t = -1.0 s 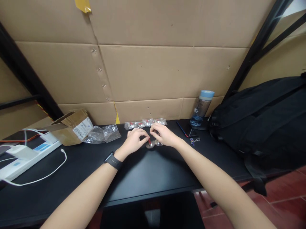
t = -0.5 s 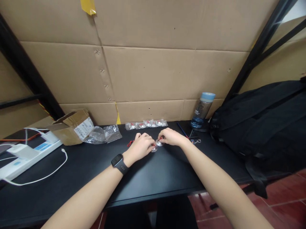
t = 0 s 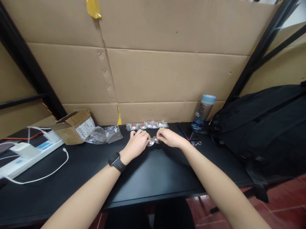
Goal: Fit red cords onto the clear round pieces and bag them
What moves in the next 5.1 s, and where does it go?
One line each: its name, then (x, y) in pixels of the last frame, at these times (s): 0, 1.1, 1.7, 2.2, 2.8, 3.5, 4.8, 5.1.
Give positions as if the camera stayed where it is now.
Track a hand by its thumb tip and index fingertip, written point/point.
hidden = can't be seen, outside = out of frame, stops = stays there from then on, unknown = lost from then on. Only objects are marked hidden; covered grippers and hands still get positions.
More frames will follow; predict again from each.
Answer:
clear round pieces with red cord: (153, 141) (150, 132) (154, 130) (163, 128) (163, 137) (160, 138) (152, 135) (152, 135)
small clear plastic bag: (114, 134) (114, 134) (120, 131) (144, 131) (154, 138) (150, 139) (151, 135) (149, 135)
left hand: (150, 140)/(148, 143) (141, 130)/(141, 131) (128, 137)/(131, 131) (142, 135)/(145, 138) (154, 149)/(157, 144) (157, 152)/(161, 151) (142, 142)/(149, 136) (140, 142)/(149, 130)
right hand: (159, 138)/(160, 139) (153, 134)/(152, 128) (155, 131)/(155, 124) (160, 134)/(158, 126) (165, 142)/(160, 137) (161, 147)/(158, 141) (162, 135)/(158, 133) (153, 143)/(151, 137)

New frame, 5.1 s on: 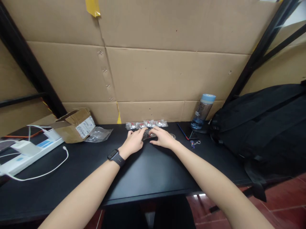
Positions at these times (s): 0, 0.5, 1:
left hand: (139, 141)/(148, 129) (148, 136)/(148, 138) (145, 138)/(146, 134)
right hand: (152, 142)/(150, 136) (155, 135)/(157, 135) (157, 139)/(153, 134)

